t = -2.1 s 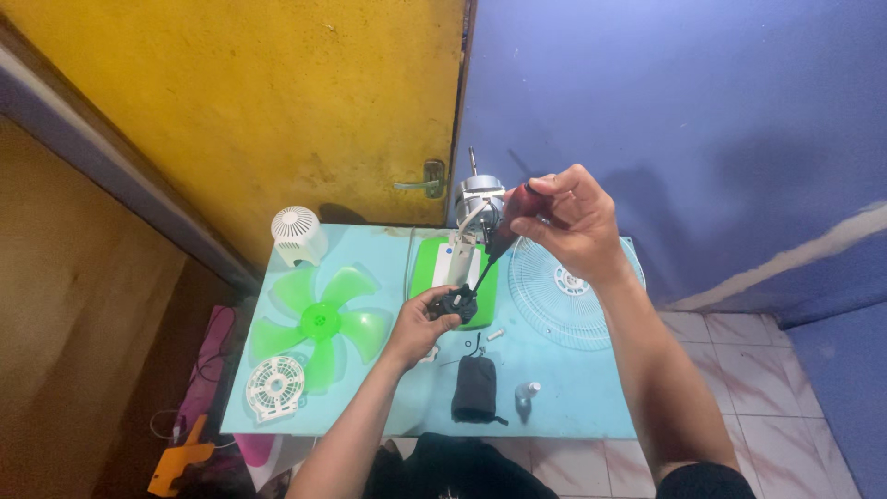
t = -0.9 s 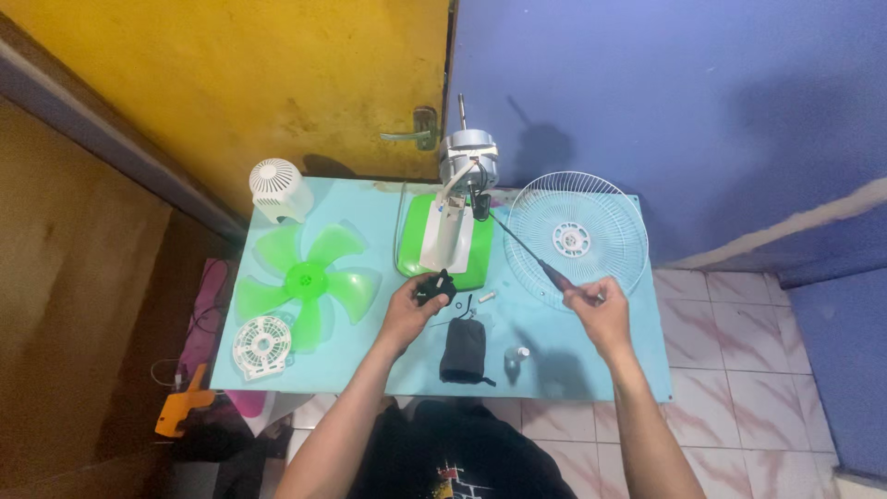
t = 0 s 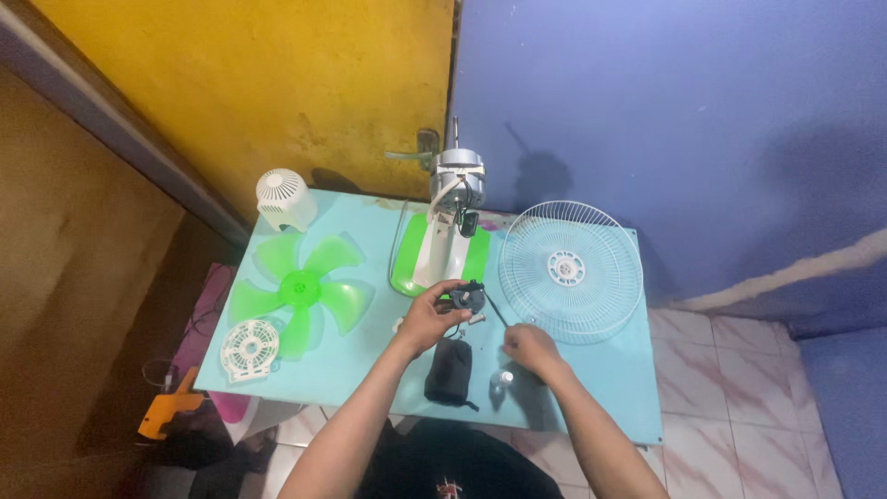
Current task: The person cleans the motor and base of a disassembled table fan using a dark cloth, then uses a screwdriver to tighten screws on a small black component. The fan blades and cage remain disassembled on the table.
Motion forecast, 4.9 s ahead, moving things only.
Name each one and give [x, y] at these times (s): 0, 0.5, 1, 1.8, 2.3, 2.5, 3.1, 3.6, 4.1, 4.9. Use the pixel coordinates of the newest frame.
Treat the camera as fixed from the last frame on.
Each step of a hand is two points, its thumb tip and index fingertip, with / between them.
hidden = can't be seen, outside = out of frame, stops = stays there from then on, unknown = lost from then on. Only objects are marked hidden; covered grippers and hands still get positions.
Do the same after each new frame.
red-handled screwdriver: [509, 331] [495, 308] [495, 308] hidden hidden hidden hidden [518, 342] [524, 326] [535, 263]
small black fan gearbox component: [467, 297] [466, 291] [450, 287] [429, 267] [425, 271] [424, 270] [427, 267] [448, 279] [453, 280] [446, 284]
tiny metal screw: hidden hidden hidden [469, 286] [444, 281] [441, 279] [449, 273] hidden hidden hidden
left hand: [468, 316]/[465, 284] [470, 308]/[464, 280] [464, 296]/[442, 275] [449, 287]/[425, 243] [441, 288]/[416, 253] [439, 286]/[417, 251] [447, 286]/[425, 247] [456, 304]/[450, 254] [456, 303]/[457, 258] [451, 310]/[452, 263]
right hand: [505, 348]/[509, 345] [491, 343]/[484, 341] [488, 334]/[491, 333] [477, 292]/[475, 286] [449, 289]/[446, 281] [446, 290]/[446, 281] [456, 289]/[452, 275] [519, 357]/[532, 345] [532, 344]/[540, 337] [576, 249]/[599, 214]

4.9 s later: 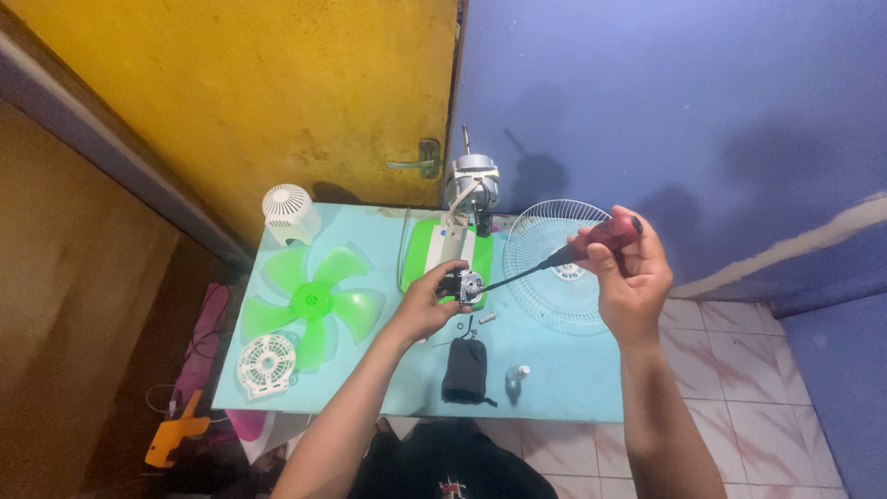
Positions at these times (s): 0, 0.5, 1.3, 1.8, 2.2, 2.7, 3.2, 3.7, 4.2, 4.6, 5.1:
red-handled screwdriver: [557, 259] [550, 257] [509, 252] [498, 247] stops
right hand: [597, 244]/[616, 210] [582, 242]/[600, 206] [517, 252]/[542, 212] [514, 248]/[528, 217] [511, 249]/[529, 213] [516, 242]/[528, 213] [520, 241]/[534, 207] [515, 243]/[532, 213] [512, 244]/[527, 210] [508, 249]/[528, 215] [516, 249]/[529, 217]

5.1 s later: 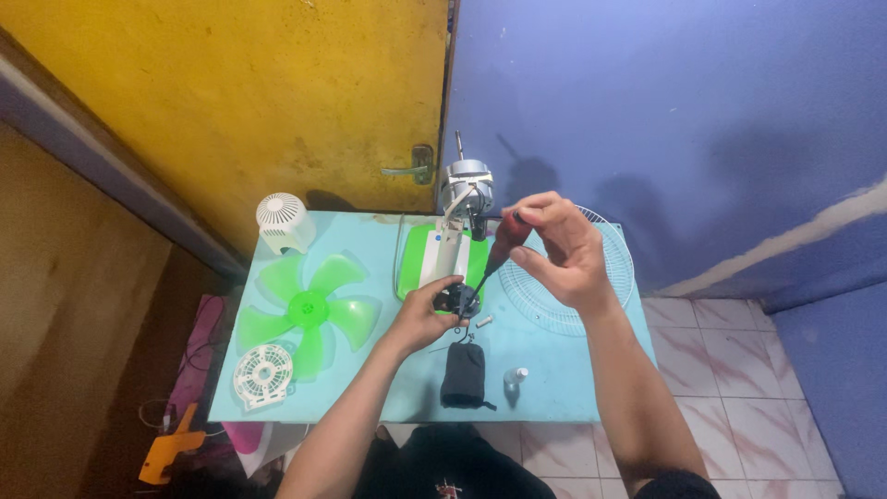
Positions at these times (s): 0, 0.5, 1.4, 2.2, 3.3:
red-handled screwdriver: [498, 254] [502, 258] [522, 261] [532, 349] [504, 296]
left hand: [464, 323]/[463, 280] [462, 322]/[463, 279] [454, 323]/[445, 284] [462, 302]/[450, 274] [463, 297]/[453, 281]
right hand: [514, 256]/[527, 225] [511, 251]/[529, 220] [548, 251]/[567, 212] [541, 370]/[552, 369] [493, 309]/[496, 302]

